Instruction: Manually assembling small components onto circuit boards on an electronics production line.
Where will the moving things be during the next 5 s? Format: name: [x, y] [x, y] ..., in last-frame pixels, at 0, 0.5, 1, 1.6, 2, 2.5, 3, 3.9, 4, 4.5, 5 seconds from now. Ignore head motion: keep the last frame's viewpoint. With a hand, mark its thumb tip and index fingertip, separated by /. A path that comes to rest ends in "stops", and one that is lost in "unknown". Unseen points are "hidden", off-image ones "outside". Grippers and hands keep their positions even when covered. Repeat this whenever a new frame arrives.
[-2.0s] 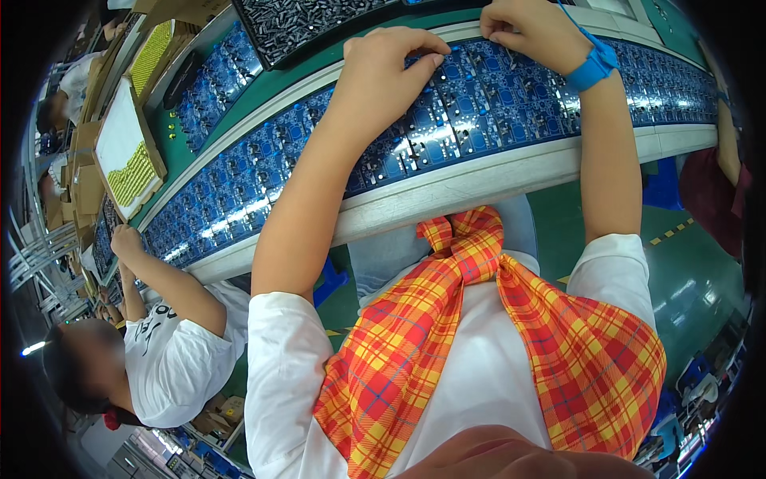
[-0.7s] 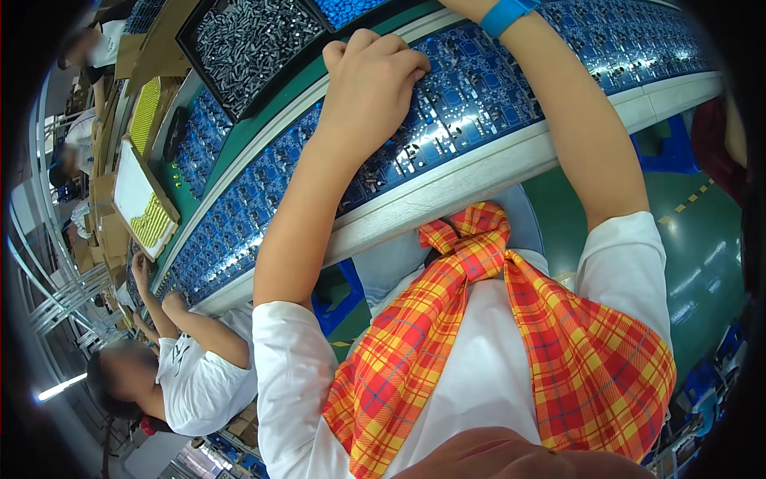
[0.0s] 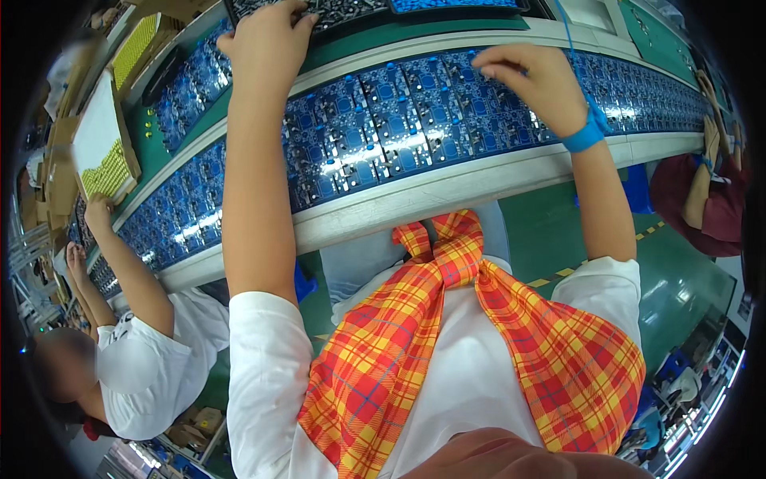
small black capacitor: hidden hidden [474, 106] hidden hidden hidden hidden hidden hidden [451, 112] [441, 113]
left hand: [302, 16]/[302, 4] outside [465, 101]/[473, 105] [454, 101]/[459, 107] [446, 100]/[456, 104] [450, 102]/[454, 106] [452, 103]/[454, 104] [450, 103]/[447, 106] [449, 104]/[446, 106] [441, 102]/[440, 105] [431, 106]/[437, 103]
right hand: [487, 63]/[482, 59] [492, 79]/[485, 71] outside outside outside outside outside outside outside outside outside

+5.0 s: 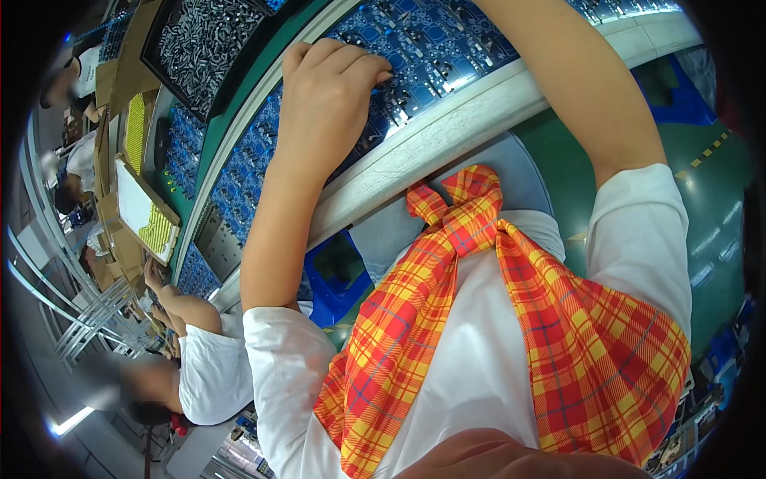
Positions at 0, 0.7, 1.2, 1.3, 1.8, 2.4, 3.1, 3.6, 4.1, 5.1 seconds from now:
blue circuit board panel: [353, 96] [353, 96] [353, 96] [353, 96] [353, 96] [353, 96] [353, 96] [338, 93] [367, 78] outside
blue circuit board panel: hidden hidden hidden hidden hidden hidden [226, 214] [226, 214] [226, 214] [332, 98]
small black capacitor: hidden hidden hidden hidden [373, 87] [400, 109] hidden hidden hidden hidden
left hand: [376, 74]/[382, 66] [249, 25]/[245, 12] [218, 46]/[215, 44] [238, 40]/[239, 39] [359, 97]/[367, 84] [383, 110]/[390, 101] [378, 112]/[388, 104] [375, 116]/[383, 109] [389, 132]/[390, 123] [389, 134]/[383, 128]
right hand: outside outside [421, 56]/[410, 52] [424, 58]/[415, 54] [427, 63]/[410, 55] outside outside outside unknown

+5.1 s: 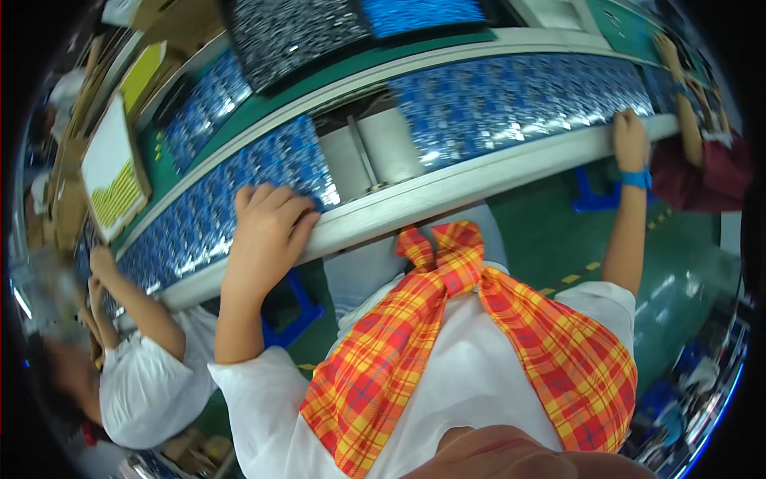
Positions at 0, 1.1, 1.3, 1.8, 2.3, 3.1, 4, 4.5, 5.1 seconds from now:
blue circuit board panel: [278, 177] [334, 157] stops
small black capacitor: hidden hidden hidden hidden [324, 123] [344, 130] [353, 123] stops
left hand: [312, 219]/[309, 213] [295, 45]/[293, 36] [318, 33]/[311, 36] [306, 52]/[298, 55] [313, 126]/[322, 118] [331, 131]/[337, 124] [341, 119]/[349, 121] [343, 122]/[345, 118] [329, 120]/[346, 117]
right hand: [622, 113]/[618, 113] [563, 121]/[553, 110] [576, 120]/[567, 110] [587, 98]/[583, 87] [367, 81]/[365, 77] [373, 86]/[367, 79] outside outside outside

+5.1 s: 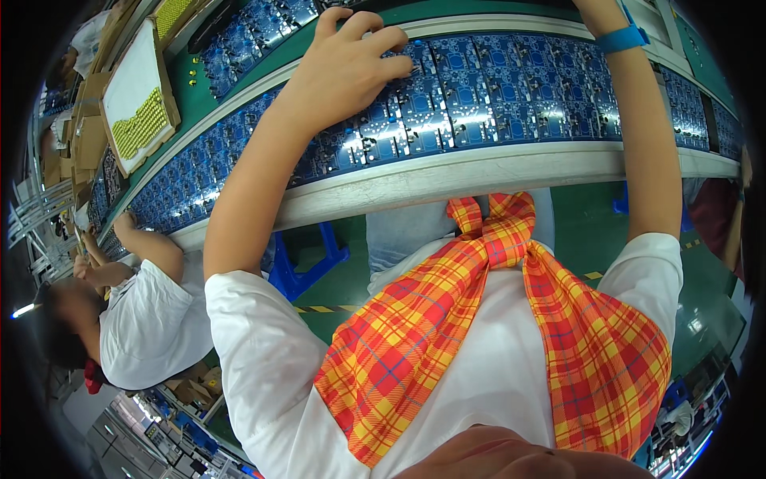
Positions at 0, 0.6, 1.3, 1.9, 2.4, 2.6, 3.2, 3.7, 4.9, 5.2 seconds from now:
small black capacitor: hidden hidden hidden hidden hidden hidden [390, 86] [413, 108] hidden hidden
small blue capacitor: hidden hidden [475, 24] [434, 65] hidden hidden hidden hidden hidden hidden
left hand: [379, 67]/[398, 67] [396, 72]/[400, 65] outside outside [385, 37]/[389, 20] [386, 60]/[395, 40] [379, 83]/[386, 75] [402, 105]/[408, 102] outside outside
right hand: outside outside [483, 23]/[483, 23] [446, 64]/[443, 56] [439, 58]/[442, 57] [437, 57]/[440, 55] outside outside [419, 95]/[414, 91] [419, 92]/[414, 88]

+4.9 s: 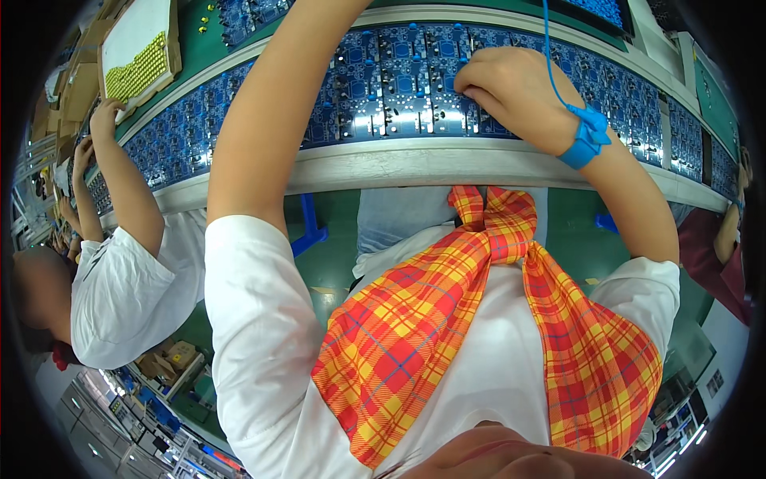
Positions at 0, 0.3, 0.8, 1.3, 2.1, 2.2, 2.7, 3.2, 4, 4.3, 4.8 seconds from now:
small black capacitor: hidden hidden [411, 43] [446, 96] hidden hidden hidden hidden hidden hidden hidden
small black capacitor: hidden hidden hidden hidden hidden hidden hidden hidden [463, 20] [470, 27] [477, 37]
small blue capacitor: hidden hidden hidden hidden hidden hidden outside [497, 13] [487, 16] hidden hidden
left hand: outside outside [403, 41]/[409, 36] [425, 88]/[438, 86] [421, 112]/[442, 108] [433, 116]/[454, 109] outside outside [454, 20]/[461, 13] [464, 24]/[471, 15] [467, 33]/[474, 34]
right hand: [472, 90]/[466, 84] [474, 88]/[468, 81] [474, 88]/[469, 80] outside outside outside outside [503, 13]/[499, 5] [507, 15]/[506, 11] outside outside

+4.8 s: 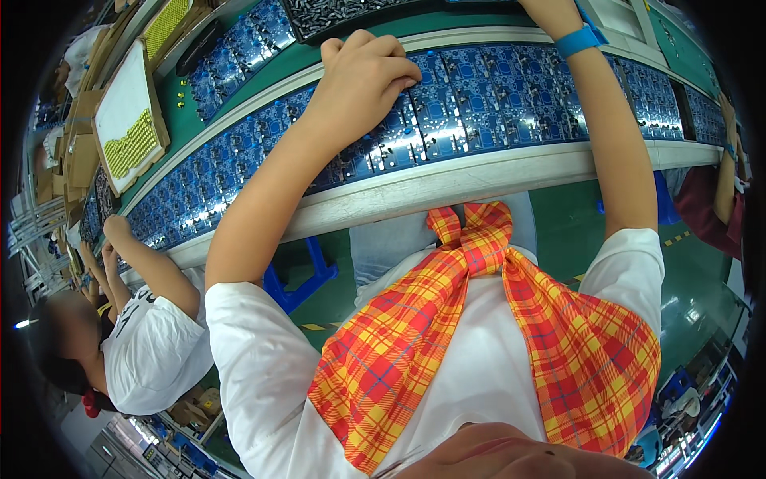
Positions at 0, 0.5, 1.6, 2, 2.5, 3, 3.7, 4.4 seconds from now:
small black capacitor: hidden hidden hidden [415, 85] [422, 117] [430, 126] hidden hidden
left hand: [407, 80]/[414, 79] [377, 10]/[378, 4] [429, 32]/[413, 39] [410, 85]/[416, 83] [415, 116]/[417, 111] [417, 126]/[425, 120] [415, 122]/[424, 119] outside
right hand: outside [472, 14]/[469, 15] [456, 95]/[453, 90] [487, 20]/[484, 15] outside outside outside [461, 125]/[453, 118]

